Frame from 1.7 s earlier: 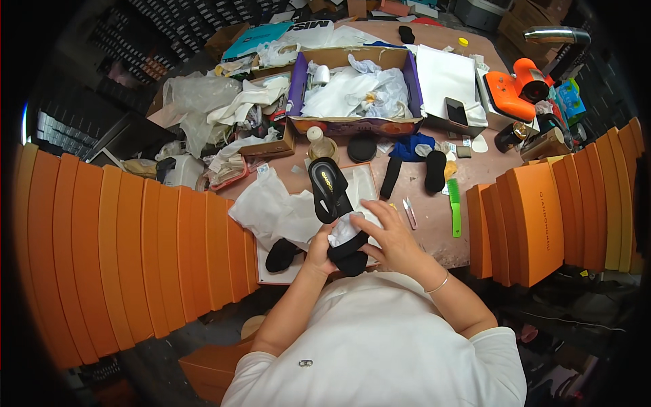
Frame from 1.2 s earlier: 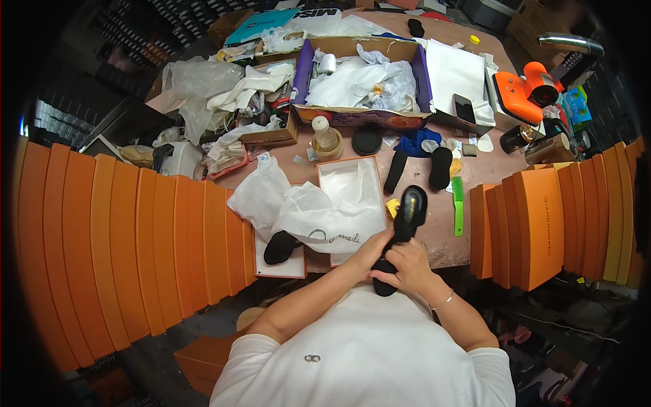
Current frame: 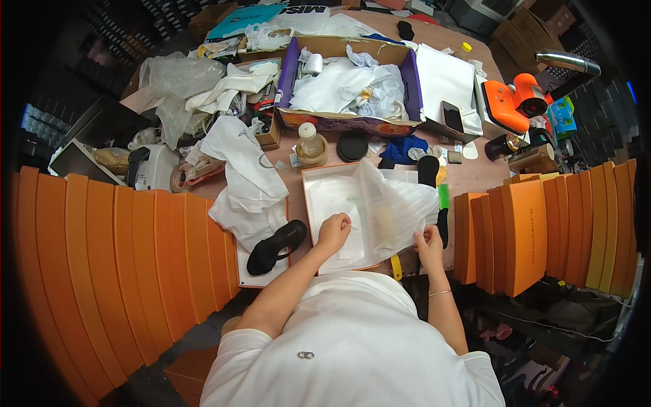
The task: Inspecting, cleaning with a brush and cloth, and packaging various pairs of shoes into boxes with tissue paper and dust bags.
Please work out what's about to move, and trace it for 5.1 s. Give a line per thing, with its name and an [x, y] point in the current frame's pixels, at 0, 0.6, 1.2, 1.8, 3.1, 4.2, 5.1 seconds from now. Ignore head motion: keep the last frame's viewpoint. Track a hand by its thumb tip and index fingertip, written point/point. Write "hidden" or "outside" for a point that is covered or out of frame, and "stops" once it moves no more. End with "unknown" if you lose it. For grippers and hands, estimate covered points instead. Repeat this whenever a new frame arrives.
black heeled sandal: [442, 226] [442, 226] [442, 226] [442, 226] [340, 249] stops
black heeled sandal: [276, 247] [276, 247] [276, 247] [276, 247] [276, 247] [287, 239] [302, 256]
yellow brush: [396, 265] [396, 265] [396, 265] [396, 265] [459, 207] [356, 230] [405, 199]
translucent white liner sheet: [397, 209] [324, 220] [353, 207] [334, 220] [361, 231] stops
open orange shoe box with white interior: [341, 216] [341, 216] [361, 214] [338, 223] stops
left hand: [347, 228]/[346, 221] [262, 234]/[257, 219] [320, 212]/[304, 194] [312, 217]/[306, 214] [338, 250]/[347, 227] [280, 248]/[271, 226] [308, 246]/[314, 240]
right hand: [420, 231]/[426, 226] [324, 247]/[319, 218] [382, 207]/[386, 194] [356, 233]/[363, 223] [426, 217]/[427, 197] [379, 240]/[375, 222] [378, 222]/[379, 195]

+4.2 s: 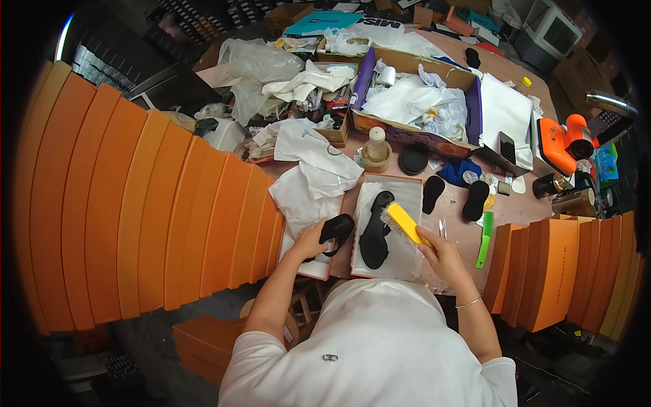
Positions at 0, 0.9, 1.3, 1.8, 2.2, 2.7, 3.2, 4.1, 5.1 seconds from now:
black heeled sandal: [376, 231] [376, 231] [376, 231] [376, 231] [376, 231] [376, 231] [376, 231] [396, 238] [384, 245]
black heeled sandal: [334, 234] [351, 248] [369, 252] [373, 243] [335, 197] [375, 210] [335, 206] [352, 237] [331, 237]
yellow brush: [409, 227] [443, 198] [427, 180] [436, 196] [437, 236] [416, 240] [463, 246] [455, 249] [455, 249]
left hand: [324, 242]/[321, 219] [357, 240]/[363, 236] [364, 246]/[383, 245] [366, 247]/[376, 242] [312, 188]/[350, 169] [357, 179]/[377, 179] [336, 182]/[350, 185] [332, 203]/[378, 228] [341, 248]/[357, 235]
right hand: [422, 249]/[422, 232] [426, 231]/[432, 206] [434, 206]/[439, 183] [460, 224]/[460, 204] [435, 260]/[441, 237] [422, 243]/[420, 223] [460, 263]/[468, 246] [398, 259]/[396, 237] [394, 252]/[391, 240]

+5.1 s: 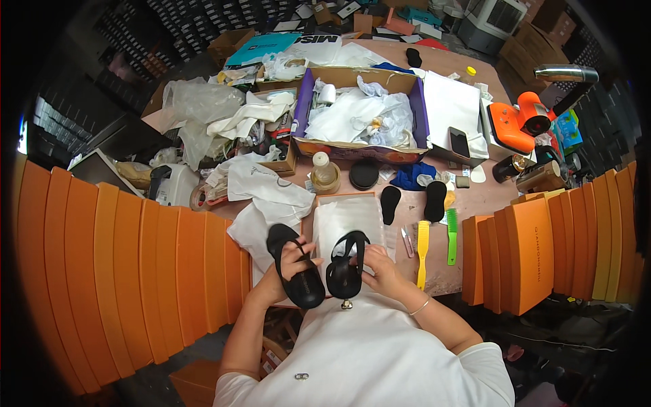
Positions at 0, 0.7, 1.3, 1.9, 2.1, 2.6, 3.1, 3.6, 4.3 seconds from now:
black heeled sandal: [346, 267] [345, 240] stops
black heeled sandal: [295, 267] [278, 272] [272, 240] [271, 249] stops
crumpled white paper wad: hidden [391, 124] [400, 176] [358, 236] [341, 277] [352, 226] [322, 162] [302, 151] [293, 139]
flat stack of white dust bags: [341, 117] [341, 117] [341, 117] [341, 117] [341, 117] [341, 117] [343, 115] [349, 64] [252, 122]
left hand: [306, 277]/[318, 261] [289, 280]/[290, 265] [263, 235]/[271, 232] [309, 260]/[308, 247] [339, 273]/[342, 265] [351, 239]/[347, 223] [322, 162]/[315, 158] [301, 150]/[296, 143] [293, 143]/[287, 137]
right hand: [358, 271]/[353, 260] [395, 130]/[394, 119] [404, 173]/[404, 167] [361, 243]/[366, 234] [344, 279]/[353, 273] [354, 230]/[369, 233] [363, 132]/[357, 127] [360, 81]/[357, 75] [322, 157]/[326, 149]

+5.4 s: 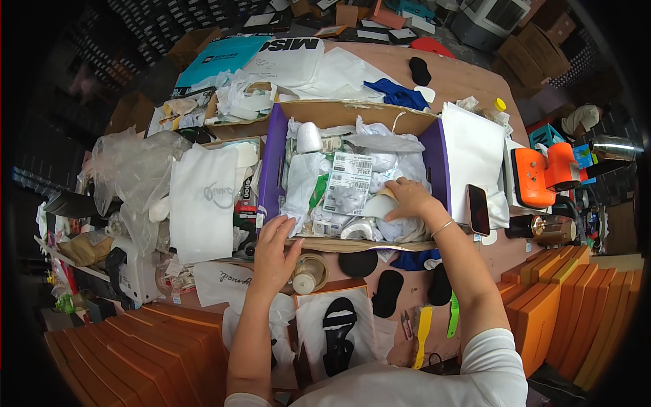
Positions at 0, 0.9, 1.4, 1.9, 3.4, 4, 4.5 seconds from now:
stained off-white rag: [392, 198] [401, 216] [395, 193] [338, 193] [470, 181] stops
crumpled white tissue sheet: [392, 148] [392, 148] [392, 148] [392, 148] [305, 166] [295, 167] [388, 149]
left hand: [300, 242]/[291, 219] [310, 251]/[302, 238] [309, 251]/[302, 237] [332, 210]/[330, 193] [283, 218]/[278, 196] [281, 223]/[275, 189] [285, 220]/[278, 186]
right hand: [386, 219]/[387, 183] [389, 201]/[389, 169] [405, 194]/[408, 161] [377, 216]/[386, 187] [326, 209]/[329, 204] [305, 194]/[305, 151] [376, 181]/[374, 162]

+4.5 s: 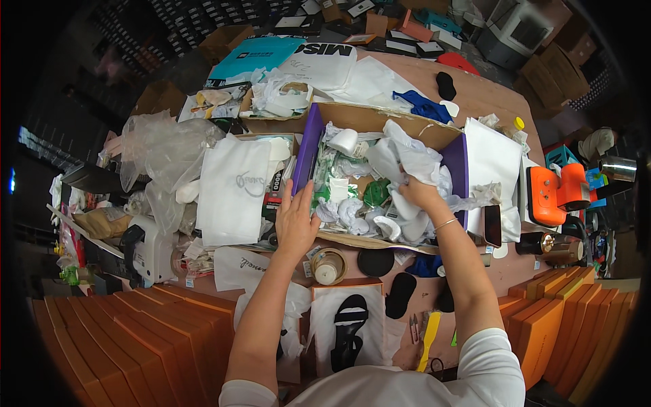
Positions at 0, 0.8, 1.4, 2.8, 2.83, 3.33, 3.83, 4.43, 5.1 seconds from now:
black heeled sandal: [280, 344] [280, 344] [280, 344] [280, 344] [280, 344] [280, 344] [267, 332] [291, 405] [330, 396]
crumpled white paper wad: hidden hidden hidden [369, 188] [371, 187] [361, 325] [367, 381] [331, 401] [321, 406]
small white card: hidden [350, 185] [405, 182] [261, 162] [261, 162] hidden hidden hidden hidden
crumpled white tissue sheet: [412, 158] [430, 145] stops
left hand: [311, 215]/[308, 182] [312, 216]/[313, 190] [312, 215]/[314, 196] [312, 215]/[316, 200] [312, 215]/[316, 200] [358, 330]/[356, 313] [273, 336]/[258, 323] [249, 381]/[288, 375] [306, 363]/[328, 365]
right hand: [399, 188]/[398, 169] [357, 200]/[357, 190] [406, 162]/[384, 174] [367, 191]/[363, 187] [369, 187]/[363, 184] [356, 336]/[355, 322] [365, 392]/[373, 382] outside/[331, 394] outside/[329, 402]

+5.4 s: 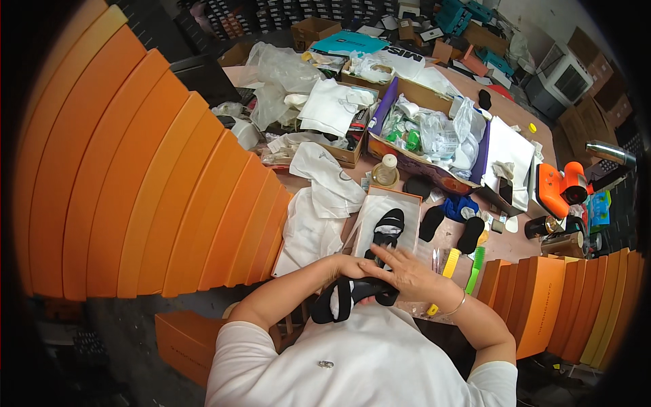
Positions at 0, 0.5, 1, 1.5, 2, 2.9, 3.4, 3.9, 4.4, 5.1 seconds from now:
black heeled sandal: [386, 236] [386, 236] [386, 236] [386, 236] [386, 236] [386, 236] [386, 236] [387, 240] [402, 272] [349, 280]
black heeled sandal: [353, 295] [431, 236] [439, 256] [383, 277] [397, 283] hidden hidden hidden hidden hidden
white dust bag with script logo: [325, 178] [325, 178] [322, 195] [365, 231] [406, 238] [475, 280] [482, 276] stops
white dust bag with script logo: [310, 229] [310, 229] [310, 229] [310, 229] [310, 229] [310, 229] [312, 229] [315, 231] [325, 217] [316, 253]
left hand: [381, 280]/[380, 293] [333, 213]/[337, 200] [329, 211]/[325, 206] [331, 251]/[336, 242] [391, 278]/[401, 272] [454, 339]/[466, 333] [319, 216]/[312, 202] [324, 205]/[325, 205] [314, 230]/[308, 227] [336, 261]/[345, 247]
right hand: [390, 284]/[365, 258] [441, 263]/[413, 250] [453, 276]/[416, 266] [370, 277]/[379, 251] [408, 261]/[404, 253] [478, 283]/[468, 273] [382, 273]/[400, 245] [367, 265]/[383, 235] [427, 295]/[404, 255] [347, 291]/[343, 257]

